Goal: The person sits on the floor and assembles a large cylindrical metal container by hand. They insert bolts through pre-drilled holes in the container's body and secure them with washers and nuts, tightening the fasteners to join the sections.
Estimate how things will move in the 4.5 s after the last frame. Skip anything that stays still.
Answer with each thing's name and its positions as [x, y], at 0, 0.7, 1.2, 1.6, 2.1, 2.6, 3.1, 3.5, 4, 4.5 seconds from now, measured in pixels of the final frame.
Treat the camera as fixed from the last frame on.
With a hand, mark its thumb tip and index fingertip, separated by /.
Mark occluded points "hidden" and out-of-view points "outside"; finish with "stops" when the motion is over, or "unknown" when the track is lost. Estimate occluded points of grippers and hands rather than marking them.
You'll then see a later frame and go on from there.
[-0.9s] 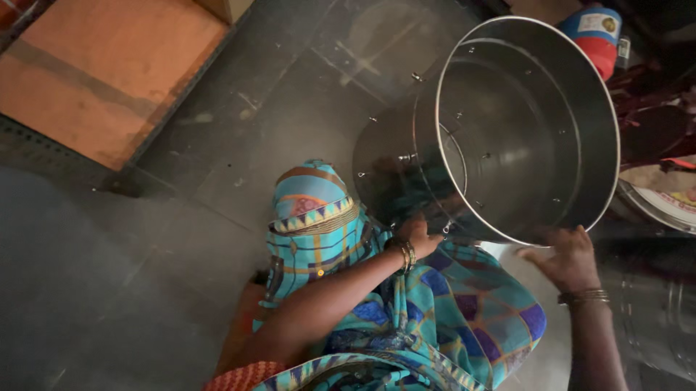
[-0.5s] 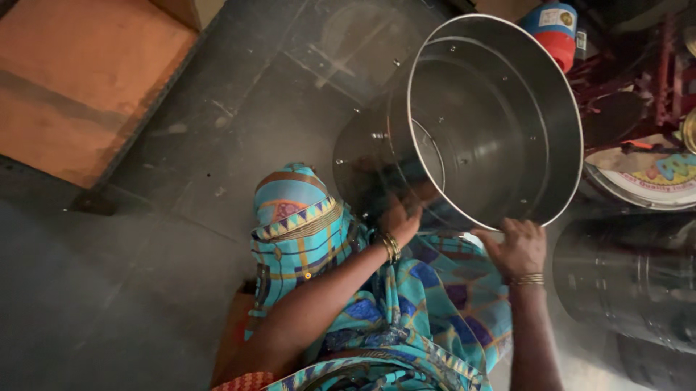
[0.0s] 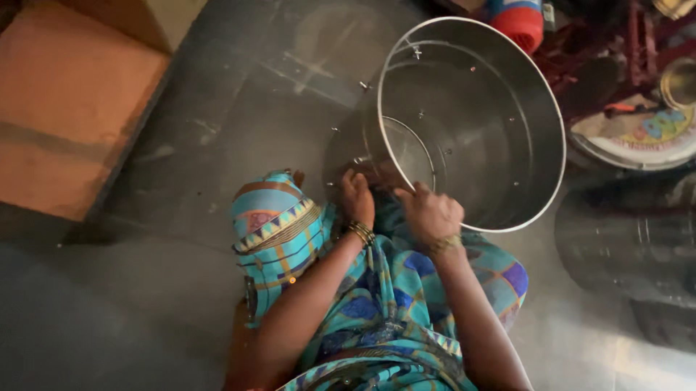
large steel cylinder with bolts: [457, 128] [450, 130] [454, 133] [469, 153] [440, 147] [415, 131] [464, 150] [433, 143] [422, 141] [416, 131]
handful of metal washers: hidden hidden hidden hidden hidden hidden [448, 360] [437, 332] [438, 326] [439, 321]
left hand: [360, 175]/[353, 170] [382, 196]/[361, 179] [372, 200]/[359, 175] [366, 185]/[357, 164] [340, 168]/[346, 165] [327, 171]/[312, 146] [403, 159]/[399, 131] [383, 144]/[371, 133] [365, 152]/[364, 145] [355, 142]/[351, 131]
right hand: [399, 191]/[418, 192] [478, 180]/[471, 188] [482, 210]/[478, 212] [427, 216]/[431, 220] [498, 270]/[496, 258] [519, 359]/[516, 360] [438, 349]/[432, 347] [430, 326]/[434, 326] [426, 318]/[433, 321] [431, 318]/[434, 319]

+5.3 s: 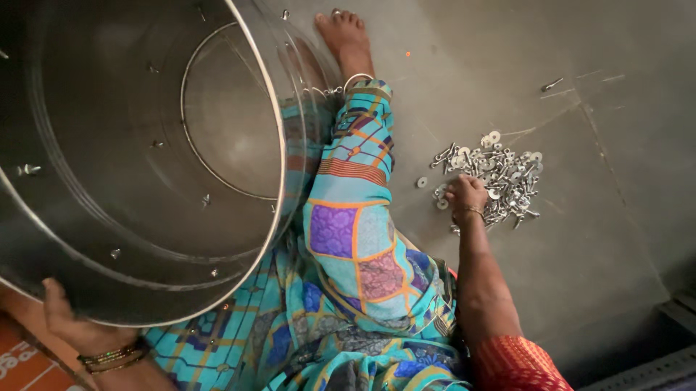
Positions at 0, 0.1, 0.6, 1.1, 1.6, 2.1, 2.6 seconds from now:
large steel cylinder with bolts: [150, 141] [149, 144] [161, 145] [167, 141] [157, 137] [158, 145] [165, 149]
handful of metal washers: [458, 174] [458, 174] [464, 170] [464, 175] [459, 200] [451, 194] hidden
left hand: [45, 288]/[69, 249] [45, 289]/[57, 250] [57, 282]/[69, 250] [63, 279]/[95, 248] [52, 276]/[76, 243] [56, 287]/[83, 252] [65, 290]/[58, 260]
right hand: [459, 173]/[459, 173] [453, 171]/[453, 171] [456, 172]/[463, 170] [456, 179]/[464, 182] [467, 183]/[464, 190] [468, 179]/[452, 182] [441, 192]/[446, 201]

